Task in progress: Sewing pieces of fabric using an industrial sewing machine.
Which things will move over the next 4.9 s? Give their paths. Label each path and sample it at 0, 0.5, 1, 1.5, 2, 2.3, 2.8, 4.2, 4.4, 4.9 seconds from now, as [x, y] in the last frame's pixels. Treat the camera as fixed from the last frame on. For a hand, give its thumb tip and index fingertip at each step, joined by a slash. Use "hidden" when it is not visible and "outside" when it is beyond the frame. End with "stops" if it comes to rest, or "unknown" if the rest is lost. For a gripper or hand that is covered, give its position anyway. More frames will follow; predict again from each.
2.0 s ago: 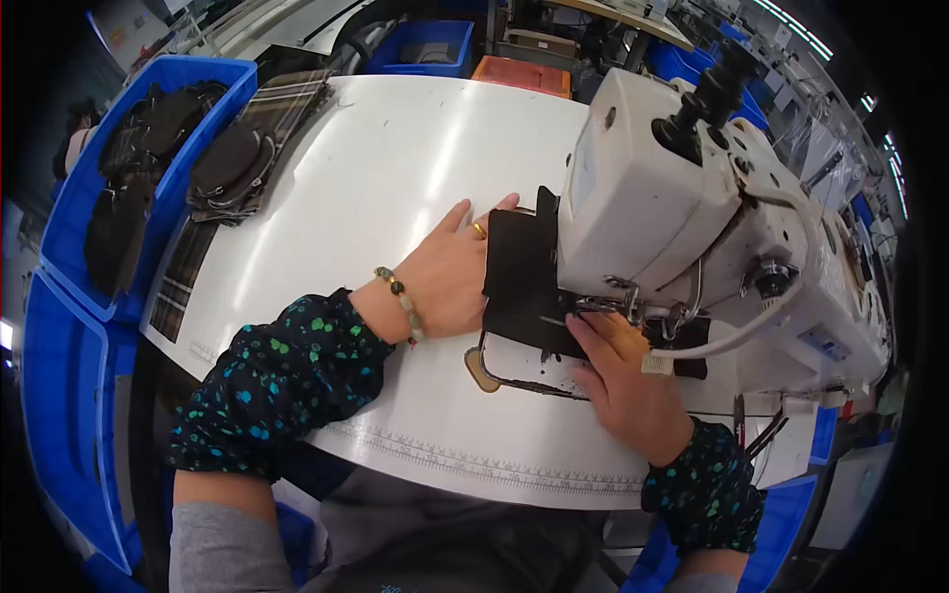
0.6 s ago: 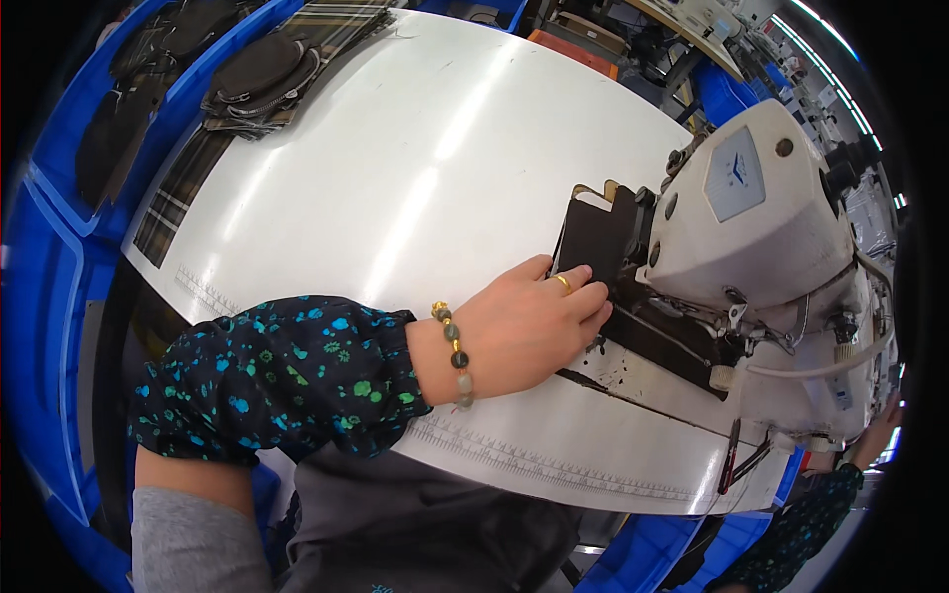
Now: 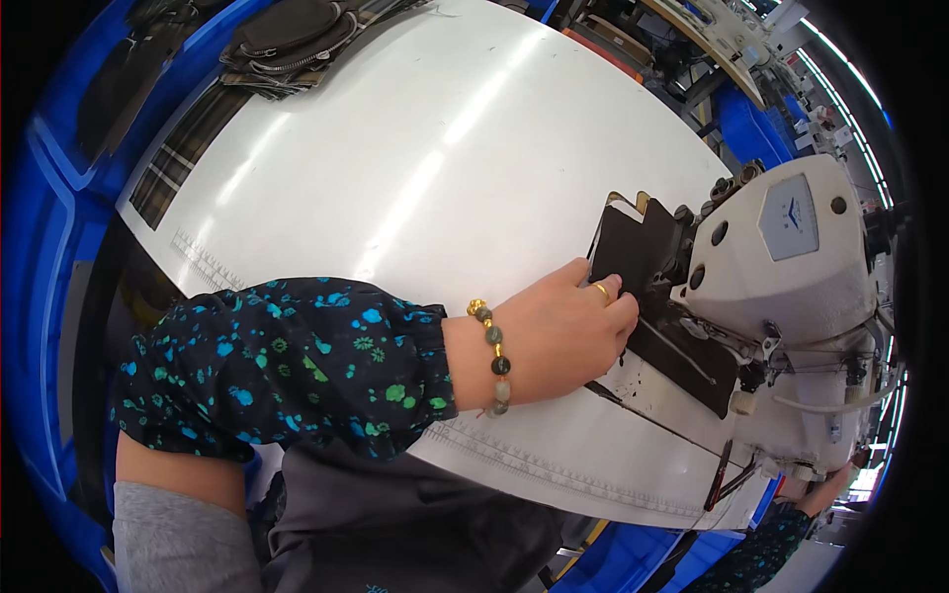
black fabric panel with zipper: [652, 304] [657, 298] [658, 299] [661, 300] [660, 301] [659, 300] [644, 302] [650, 323] [647, 320] [658, 330]
sewing machine handwheel: [857, 452] [840, 470] [839, 469] [849, 464] [848, 465] [844, 467] [832, 471] hidden hidden hidden
left hand: [589, 342]/[617, 318] [596, 346]/[612, 318] [598, 344]/[610, 317] [595, 342]/[608, 318] [594, 345]/[608, 319] [591, 344]/[609, 319] [589, 349]/[611, 322] [567, 334]/[609, 311] [569, 333]/[611, 310] [573, 327]/[612, 306]
right hand: [846, 466]/[843, 456] [842, 470]/[839, 459] [838, 471]/[836, 459] [838, 471]/[836, 458] [839, 469]/[835, 457] [833, 470]/[832, 460] [816, 491]/[821, 483] [602, 358]/[634, 323] [604, 359]/[633, 316] [610, 354]/[637, 321]

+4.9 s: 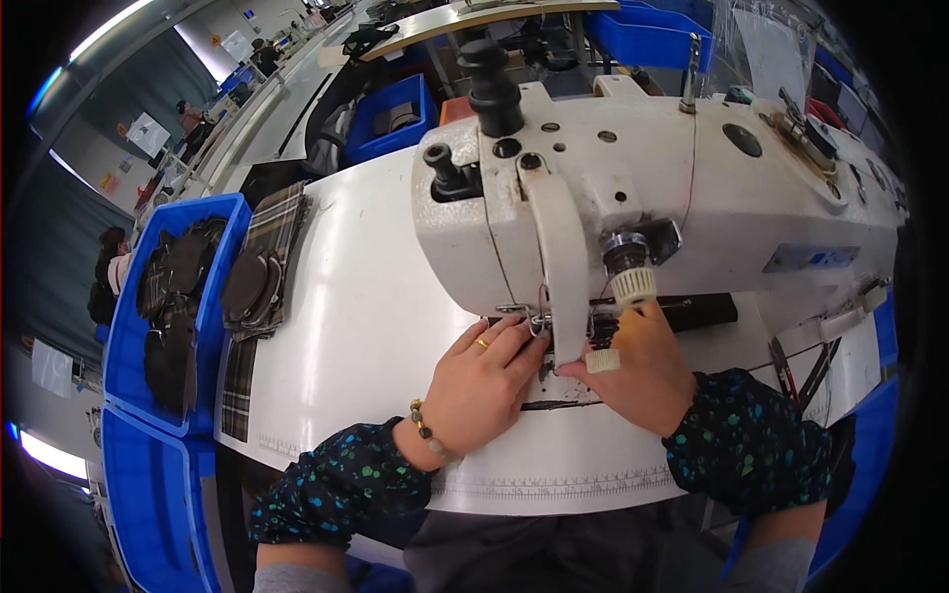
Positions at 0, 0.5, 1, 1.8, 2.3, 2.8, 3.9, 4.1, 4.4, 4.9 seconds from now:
black fabric panel with zipper: [601, 326] [599, 329] [596, 328] [587, 418] [593, 415] [594, 414] [600, 413] [599, 408] [599, 403] [605, 375]
left hand: [523, 375]/[543, 340] [524, 371]/[538, 342] [521, 369]/[534, 341] [552, 433]/[544, 356] [556, 433]/[551, 351] [560, 434]/[552, 350] [562, 428]/[555, 354] [559, 423]/[556, 346] [560, 420]/[547, 343] [521, 453]/[526, 434]
right hand: [571, 374]/[575, 334] [565, 371]/[584, 342] [578, 363]/[588, 334] [572, 429]/[574, 351] [577, 427]/[573, 343] [583, 428]/[576, 341] [579, 422]/[576, 326] [577, 420]/[575, 324] [579, 458]/[581, 343] [616, 476]/[590, 453]

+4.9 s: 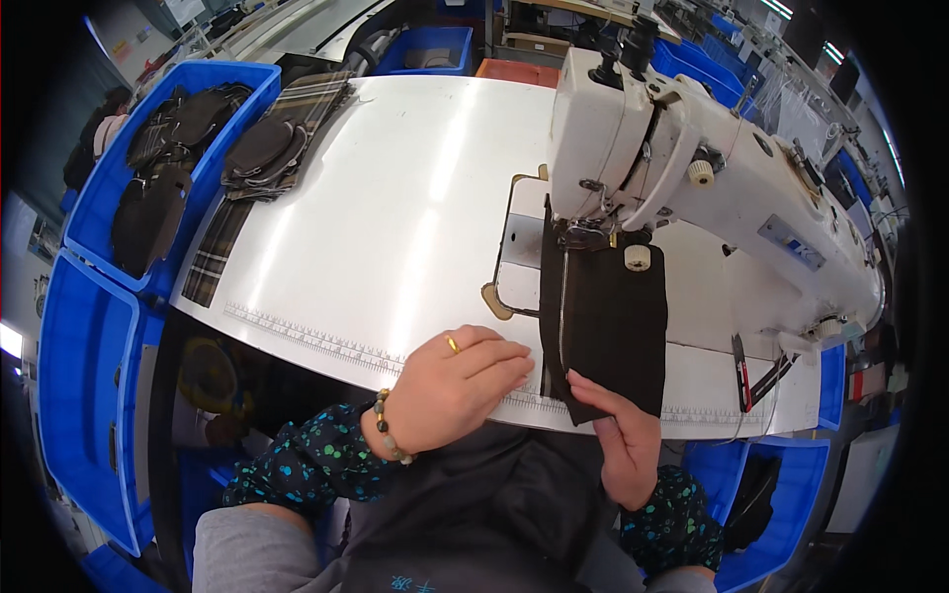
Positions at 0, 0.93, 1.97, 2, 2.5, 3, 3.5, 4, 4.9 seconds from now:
black fabric panel with zipper: [605, 319] [615, 299] [594, 310] [593, 310] [591, 317] [589, 302] [582, 275] [591, 261] [582, 241]
left hand: [511, 373]/[524, 353] [542, 393]/[544, 367] [505, 422]/[514, 403] [502, 421]/[511, 404] [518, 370]/[535, 312] [525, 381]/[541, 313] [540, 326]/[546, 264] [537, 337]/[547, 296] [543, 308]/[552, 273]
right hand: [593, 420]/[576, 389] [647, 380]/[639, 359] [604, 404]/[604, 372] [580, 415]/[576, 379] [530, 442]/[538, 394] [548, 396]/[561, 323] [558, 347]/[566, 274] [560, 348]/[567, 298] [576, 303]/[578, 269]

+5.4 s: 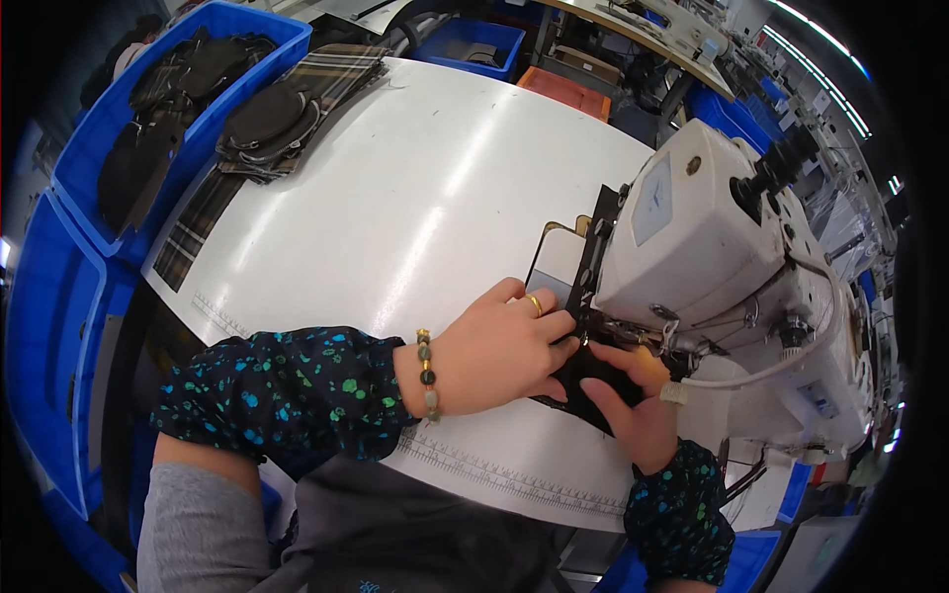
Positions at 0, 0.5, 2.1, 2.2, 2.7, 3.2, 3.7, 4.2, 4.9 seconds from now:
black fabric panel with zipper: [611, 329] [606, 326] [619, 340] [619, 341] [610, 343] [608, 350] [608, 349] [602, 343] [609, 389]
sewing machine handwheel: hidden hidden hidden [875, 413] [860, 436] [857, 438] [852, 440] hidden hidden
left hand: [547, 390]/[565, 349] [550, 393]/[555, 359] [550, 376]/[571, 341] [550, 375]/[571, 340] [557, 372]/[572, 336] [555, 371]/[571, 335] [555, 369]/[572, 333] [551, 423]/[575, 396] [531, 495]/[518, 451]

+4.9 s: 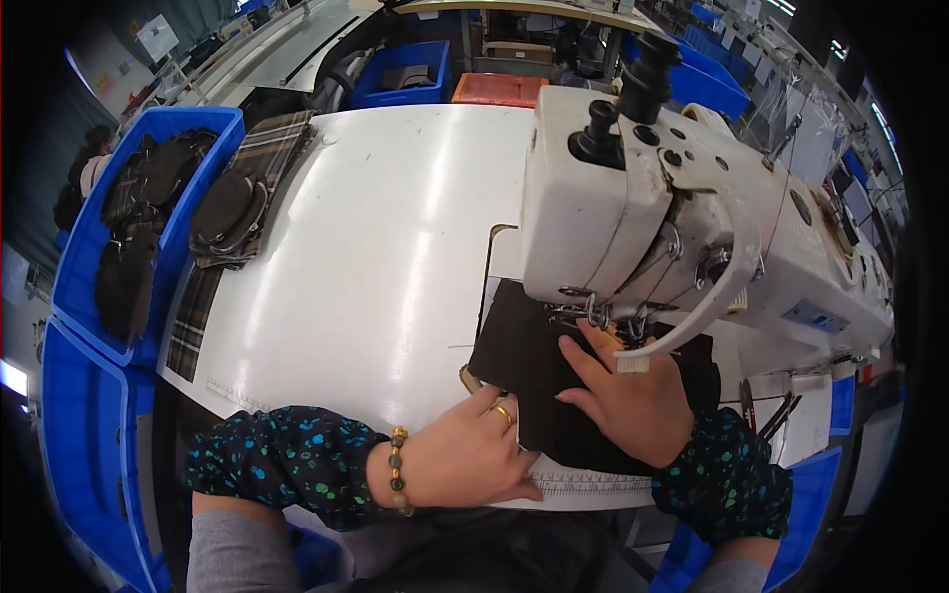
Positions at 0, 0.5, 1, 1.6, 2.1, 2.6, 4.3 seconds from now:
black fabric panel with zipper: [593, 374] [604, 380] [605, 373] [603, 371] [601, 369] [604, 367] [610, 361]
left hand: [540, 493]/[517, 454] [538, 409]/[538, 339] [541, 408]/[541, 342] [541, 406]/[539, 343] [540, 407]/[538, 341] [540, 400]/[534, 349] [548, 391]/[542, 337]
right hand: [568, 397]/[577, 359] [577, 372]/[589, 361] [575, 366]/[561, 337] [577, 363]/[562, 327] [584, 355]/[566, 323] [583, 349]/[579, 326] [872, 347]/[876, 335]

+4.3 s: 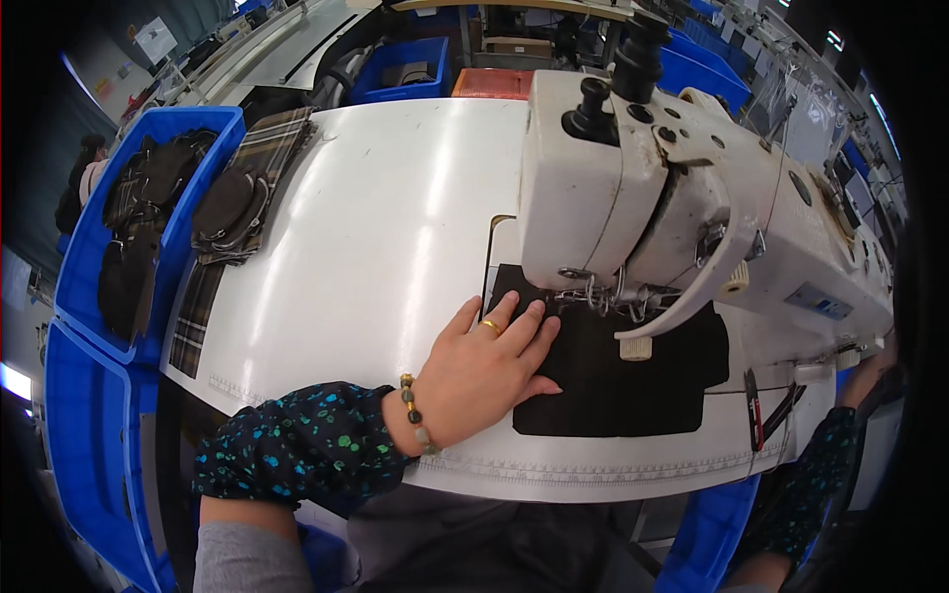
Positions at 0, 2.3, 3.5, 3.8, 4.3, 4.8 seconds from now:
sewing machine handwheel: [891, 326] [883, 341] hidden hidden hidden [885, 307]
left hand: [549, 386]/[543, 331] [530, 388]/[541, 319] [545, 381]/[546, 314] [550, 382]/[551, 315] unknown
right hand: [873, 343]/[877, 332] [886, 334]/[881, 315] [650, 284]/[653, 268] [662, 282]/[655, 275] [721, 338]/[717, 332] [885, 337]/[886, 323]

